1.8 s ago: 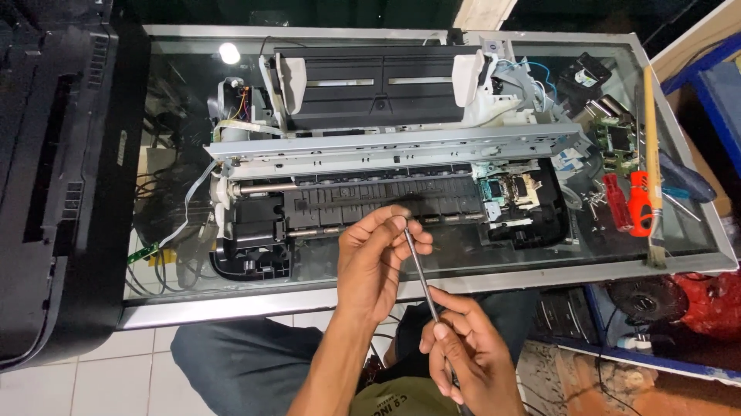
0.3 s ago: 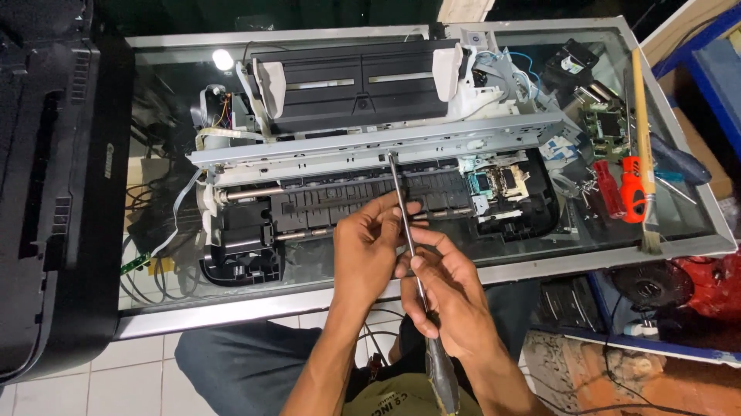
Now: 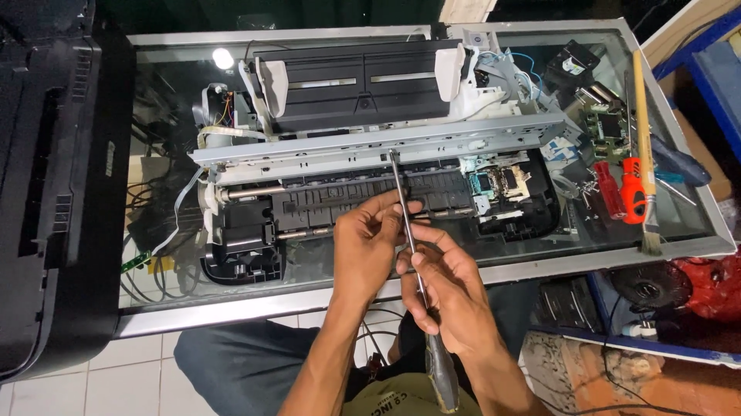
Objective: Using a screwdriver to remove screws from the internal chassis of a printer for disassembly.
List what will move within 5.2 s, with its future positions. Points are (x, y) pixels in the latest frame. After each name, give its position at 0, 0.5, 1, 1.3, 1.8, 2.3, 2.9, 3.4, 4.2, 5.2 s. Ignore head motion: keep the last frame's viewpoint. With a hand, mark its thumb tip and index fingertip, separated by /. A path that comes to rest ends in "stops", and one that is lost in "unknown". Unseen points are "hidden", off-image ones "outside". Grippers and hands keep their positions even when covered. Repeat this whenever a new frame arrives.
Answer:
left hand: (397, 208)/(407, 196) (399, 203)/(416, 209) (406, 198)/(412, 206) (403, 195)/(410, 208) (406, 196)/(412, 208) (403, 196)/(411, 204) (406, 188)/(407, 211) (404, 187)/(410, 208) (406, 182)/(404, 206) (409, 179)/(394, 200)
right hand: (415, 256)/(405, 232) (423, 251)/(404, 236) (422, 248)/(398, 251) (416, 282)/(397, 269) (419, 281)/(399, 266) (417, 279)/(398, 265) (411, 283)/(402, 280) (421, 272)/(397, 268) (407, 263)/(394, 250) (397, 250)/(385, 235)

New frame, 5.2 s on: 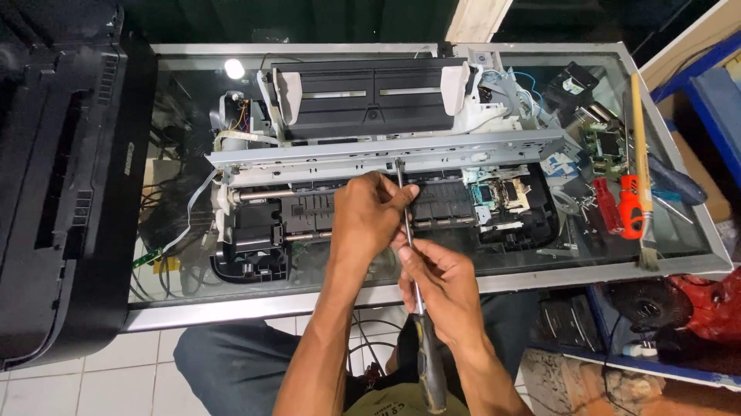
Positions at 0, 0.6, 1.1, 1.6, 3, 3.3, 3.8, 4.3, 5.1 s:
long screwdriver with black handle: (417, 290) (409, 294) (425, 288) (421, 287) (414, 285) (414, 285) (419, 285) (439, 291) (574, 290)
left hand: (416, 187)/(400, 206) (411, 179)/(409, 202) (409, 186)/(412, 201) (414, 179)/(403, 201) (413, 178)/(401, 197) (410, 180)/(404, 198) (409, 182)/(404, 199) (424, 196)/(417, 209) (590, 209)/(589, 212)
right hand: (402, 255)/(390, 240) (403, 268)/(390, 267) (425, 262)/(398, 259) (414, 316)/(403, 293) (414, 312)/(403, 292) (419, 311)/(400, 289) (423, 310)/(404, 291) (439, 301)/(420, 305) (576, 273)/(552, 257)

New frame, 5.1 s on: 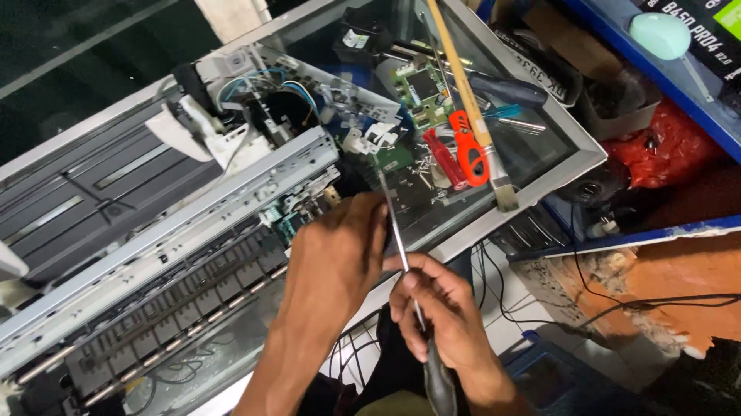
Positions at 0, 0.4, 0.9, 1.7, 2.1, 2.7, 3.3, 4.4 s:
long screwdriver with black handle: (416, 300) (470, 245) (465, 239) (465, 235) (465, 233) (467, 235) (463, 233) (435, 256)
small silver screw: hidden hidden hidden hidden hidden hidden (437, 173) (414, 194)
left hand: (378, 214)/(385, 212) (400, 199)/(433, 177) (389, 198)/(411, 143) (390, 200)/(414, 153) (399, 187)/(420, 170) (411, 179)/(423, 175) (436, 178)/(440, 164) (410, 198)/(423, 187)
right hand: (408, 282)/(386, 269) (467, 228)/(447, 200) (462, 220)/(447, 186) (463, 221)/(450, 185) (465, 220)/(451, 186) (465, 220)/(451, 188) (458, 216)/(443, 186) (428, 239)/(418, 191)

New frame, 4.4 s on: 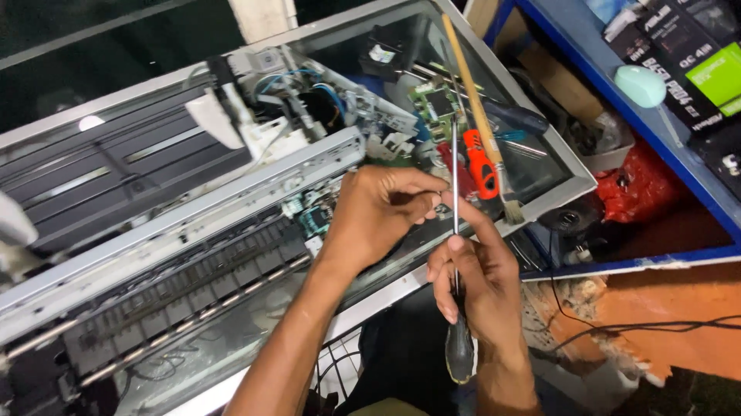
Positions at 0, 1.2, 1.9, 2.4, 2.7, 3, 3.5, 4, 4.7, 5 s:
long screwdriver with black handle: (456, 254) outside (254, 409) (259, 393) (275, 361) (323, 334) (403, 276) (490, 250) (490, 242) (482, 237)
small silver screw: (440, 196) (102, 357) (124, 375) (181, 393) (230, 377) (284, 337) hidden hidden hidden hidden
left hand: (435, 200)/(450, 191) (92, 371)/(109, 347) (113, 378)/(124, 360) (165, 389)/(179, 372) (223, 380)/(223, 372) (273, 341)/(281, 332) (371, 293)/(374, 287) (403, 219)/(419, 220) (382, 200)/(415, 178) (406, 224)/(416, 216)
right hand: (452, 237)/(443, 194) outside/(211, 410) outside/(237, 388) (234, 415)/(229, 379) (242, 394)/(247, 375) (286, 355)/(292, 351) (376, 284)/(373, 304) (460, 251)/(453, 273) (470, 237)/(461, 212) (463, 235)/(455, 203)

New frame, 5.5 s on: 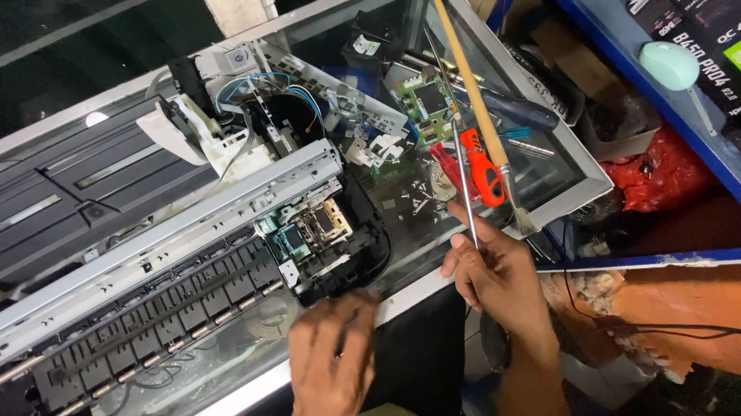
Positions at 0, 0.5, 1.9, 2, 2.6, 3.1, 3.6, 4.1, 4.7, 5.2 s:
long screwdriver with black handle: (475, 245) (459, 251) (496, 200) (496, 199) (487, 198) stops
left hand: (370, 307)/(364, 295) (339, 303)/(354, 287) (367, 152)/(370, 165) (368, 147)/(371, 162) (369, 130)/(379, 127) (374, 144)/(386, 143) (381, 147)/(391, 148) (397, 169)/(410, 163) (392, 171)/(413, 172) (350, 264)/(387, 220)
right hand: (457, 240)/(447, 203) (456, 247)/(440, 205) (506, 199)/(507, 190) (504, 197)/(503, 186) (496, 193)/(494, 178) (496, 191)/(491, 176) (495, 189)/(492, 172) (494, 188)/(492, 171) (494, 185)/(492, 171) (491, 188)/(488, 177)

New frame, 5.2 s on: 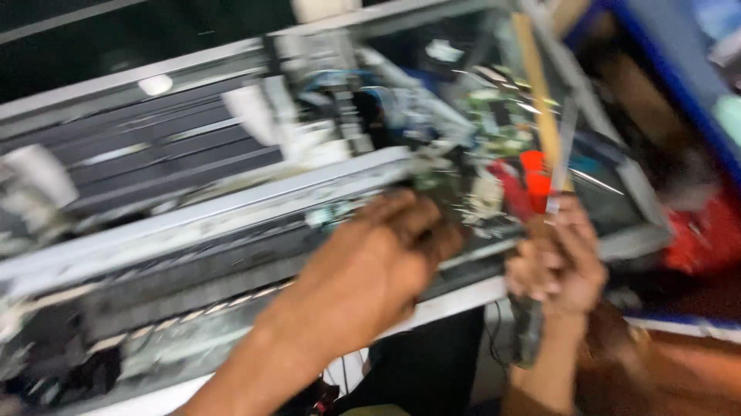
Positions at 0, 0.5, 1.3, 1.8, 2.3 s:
long screwdriver with black handle: (548, 231) (500, 212) (373, 194) (299, 159) (329, 177)
left hand: (409, 271)/(456, 236) (301, 326)/(314, 302) (301, 310)/(292, 290) (297, 318)/(285, 295) outside
right hand: (558, 223)/(557, 211) (499, 224)/(487, 199) (360, 205)/(358, 148) (300, 161)/(264, 137) (318, 166)/(300, 151)

